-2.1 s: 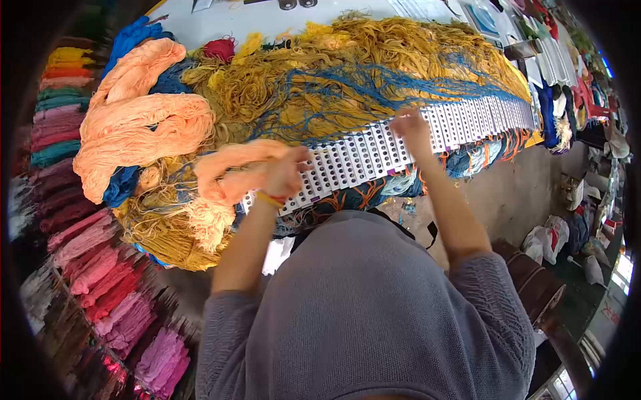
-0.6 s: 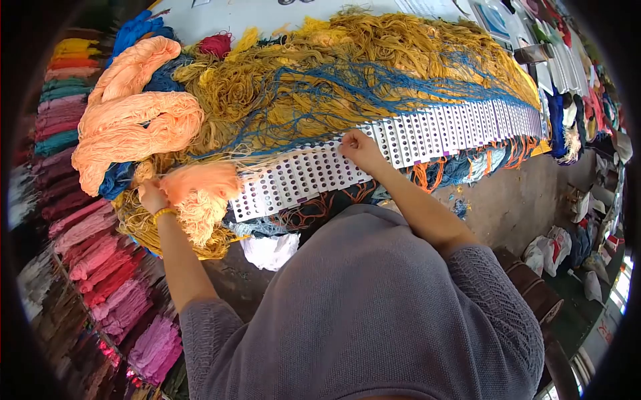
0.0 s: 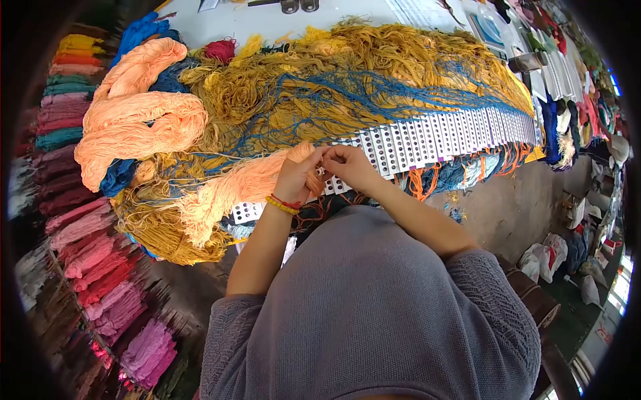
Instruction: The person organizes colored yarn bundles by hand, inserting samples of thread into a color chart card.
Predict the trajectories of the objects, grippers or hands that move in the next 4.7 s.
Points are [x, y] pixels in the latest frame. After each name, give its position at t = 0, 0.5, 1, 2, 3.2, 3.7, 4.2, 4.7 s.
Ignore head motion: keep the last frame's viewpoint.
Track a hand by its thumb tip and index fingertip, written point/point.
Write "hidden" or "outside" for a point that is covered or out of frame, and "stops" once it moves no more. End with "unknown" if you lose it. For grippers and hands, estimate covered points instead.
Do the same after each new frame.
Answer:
peach yarn bundle with loose cut ends: [245, 182] [239, 186] [230, 169] [251, 171] [252, 180] [207, 192] [251, 169] [255, 167]
left hand: [315, 147]/[326, 147] [283, 149]/[294, 150] [296, 155]/[299, 149] [329, 147]/[336, 149] [326, 146]/[338, 147] [156, 172]/[162, 171] [345, 150]/[348, 152] [344, 147]/[345, 151]
right hand: [324, 162]/[325, 165] [354, 139]/[351, 142] [401, 117]/[399, 118] [348, 151]/[350, 150] [337, 161]/[337, 162] [525, 108]/[522, 113] [360, 144]/[360, 145] [358, 148]/[359, 145]

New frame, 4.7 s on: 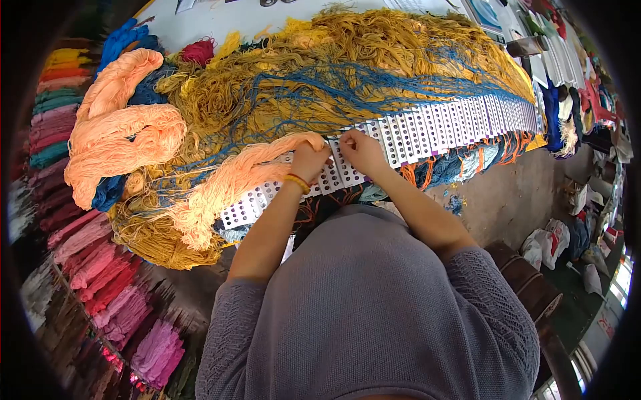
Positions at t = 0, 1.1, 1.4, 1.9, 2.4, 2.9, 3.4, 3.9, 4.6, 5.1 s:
peach yarn bundle with loose cut ends: [236, 174] [239, 188] [237, 189] [228, 193] [222, 178] [244, 174] [240, 175] [203, 186] [240, 183] [211, 184]
left hand: [328, 147]/[330, 150] [311, 147]/[332, 149] [312, 149]/[327, 148] [277, 153]/[289, 161] [295, 149]/[305, 149] [345, 146]/[346, 149] [340, 145]/[345, 146] [159, 168]/[169, 163] [316, 148]/[327, 145] [166, 183]/[171, 183]
right hand: [343, 146]/[345, 143] [321, 165]/[321, 165] [324, 162]/[324, 166] [354, 136]/[351, 143] [391, 121]/[388, 119] [352, 141]/[355, 141] [353, 146]/[354, 142] [352, 142]/[355, 134] [324, 159]/[323, 163] [482, 105]/[478, 110]

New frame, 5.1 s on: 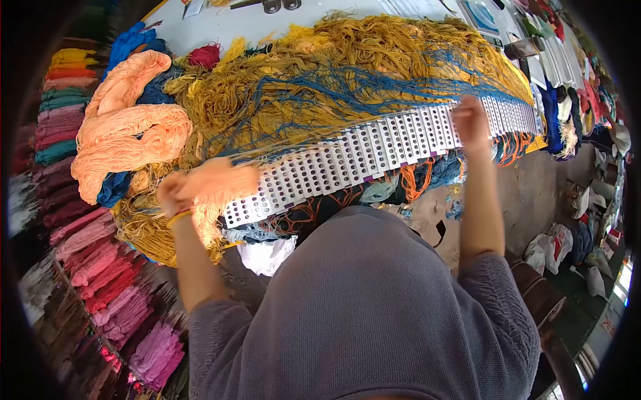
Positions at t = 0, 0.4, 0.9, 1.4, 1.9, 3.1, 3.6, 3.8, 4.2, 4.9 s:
peach yarn bundle with loose cut ends: [215, 183] [246, 165] [253, 167] [253, 166] [210, 185] [223, 181] [262, 164] [266, 163] [265, 163] [191, 194]
left hand: [171, 180]/[176, 180] [331, 141]/[337, 143] [354, 138]/[354, 144] [344, 134]/[353, 131] [172, 170]/[180, 169] [192, 160]/[200, 156] [362, 135]/[365, 135] [365, 135]/[364, 141] [350, 129]/[356, 127] [117, 195]/[124, 198]
right hand: [477, 104]/[474, 109] [385, 125]/[384, 123] [360, 135]/[362, 135] [362, 138]/[364, 136] [362, 138]/[364, 129] [514, 109]/[511, 109] [372, 132]/[374, 130] [371, 131]/[373, 131] [374, 137]/[375, 133] [370, 133]/[371, 127]

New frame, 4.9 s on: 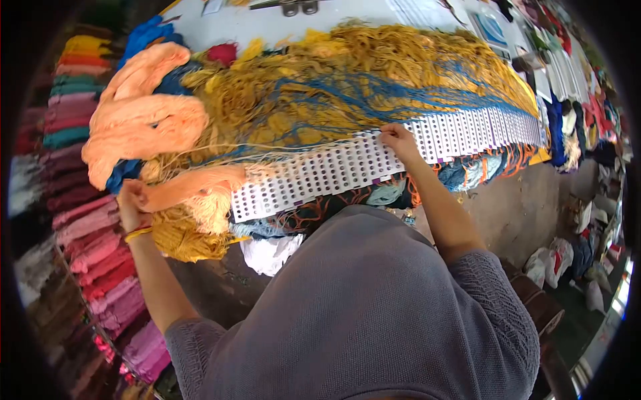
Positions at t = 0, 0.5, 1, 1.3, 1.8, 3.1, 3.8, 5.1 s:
peach yarn bundle with loose cut ends: [203, 185] [93, 253] [68, 268] [328, 188] [363, 165] [262, 143] [291, 142] [302, 145]
right hand: [380, 136]/[381, 131] [366, 143]/[368, 136] [378, 154]/[377, 151] [426, 148]/[423, 145] [425, 163]/[420, 162] [460, 120]/[457, 117] [392, 134]/[392, 133] [376, 148]/[375, 151]

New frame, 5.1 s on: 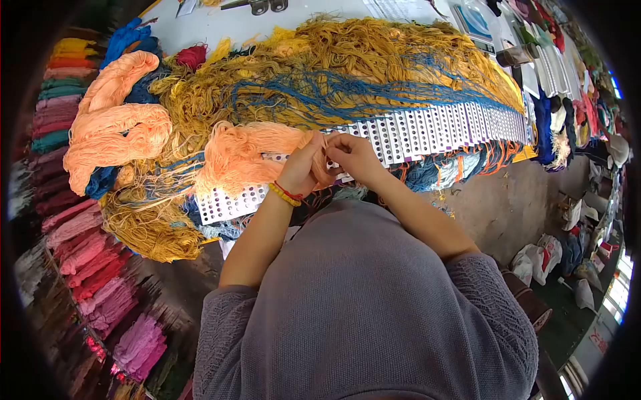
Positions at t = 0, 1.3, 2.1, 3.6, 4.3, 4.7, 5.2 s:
peach yarn bundle with loose cut ends: [248, 152] [254, 144] [259, 138] [254, 147] [243, 142] [260, 141] [264, 139]
left hand: [317, 132]/[337, 138] [346, 134]/[349, 138] [354, 130]/[359, 130] [308, 137]/[315, 135] [316, 133]/[322, 132] [363, 131]/[365, 131] [357, 128]/[357, 133]
right hand: [328, 150]/[327, 153] [371, 130]/[371, 130] [365, 132]/[366, 133] [350, 144]/[353, 148] [426, 107]/[424, 103] [375, 124]/[378, 126] [376, 130]/[377, 125]

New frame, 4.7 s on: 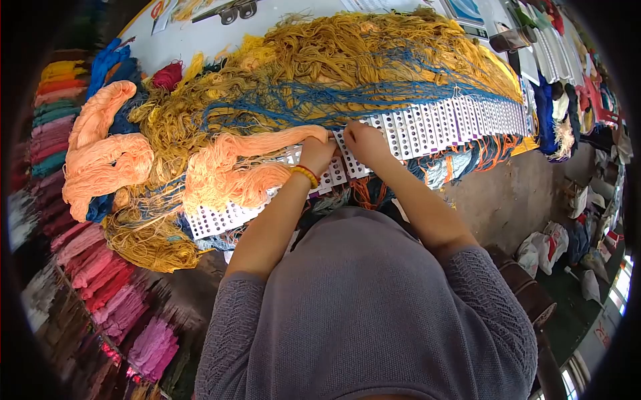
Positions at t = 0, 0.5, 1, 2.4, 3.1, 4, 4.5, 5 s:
peach yarn bundle with loose cut ends: [232, 163] [234, 161] [233, 162] [223, 176] [217, 175] [243, 152] [248, 149] [251, 147]
left hand: [335, 141]/[338, 140] [328, 139]/[330, 144] [327, 145]/[329, 144] [296, 154]/[314, 150] [259, 151]/[269, 146] [339, 144]/[341, 143] [340, 135]/[339, 143] [336, 134]/[346, 131]
right hand: [347, 134]/[351, 134] [349, 139]/[351, 133] [346, 140]/[347, 141] [309, 167]/[307, 168] [324, 159]/[319, 160] [357, 134]/[358, 134] stops

